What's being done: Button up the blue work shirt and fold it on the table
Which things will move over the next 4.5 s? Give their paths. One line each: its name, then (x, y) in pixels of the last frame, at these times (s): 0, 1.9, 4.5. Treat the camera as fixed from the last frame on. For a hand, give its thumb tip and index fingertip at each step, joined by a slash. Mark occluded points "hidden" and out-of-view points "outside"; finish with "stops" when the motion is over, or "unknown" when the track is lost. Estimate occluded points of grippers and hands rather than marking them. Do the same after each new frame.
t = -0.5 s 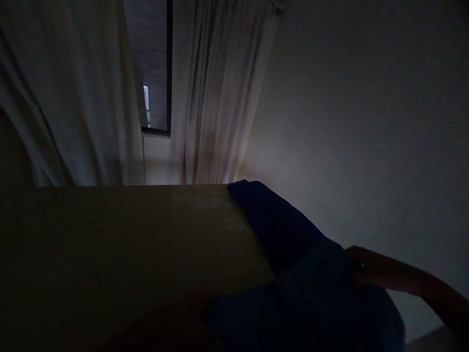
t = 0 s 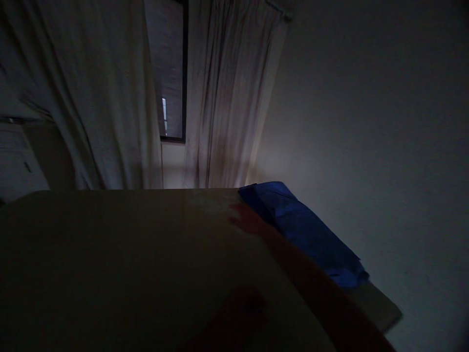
blue work shirt: (314, 233) (286, 236) (27, 212)
left hand: (245, 313)/(248, 299) (172, 304)/(179, 276) (138, 268)/(128, 249)
right hand: (229, 218)/(229, 207) (268, 173)/(271, 178) (208, 167)/(212, 173)

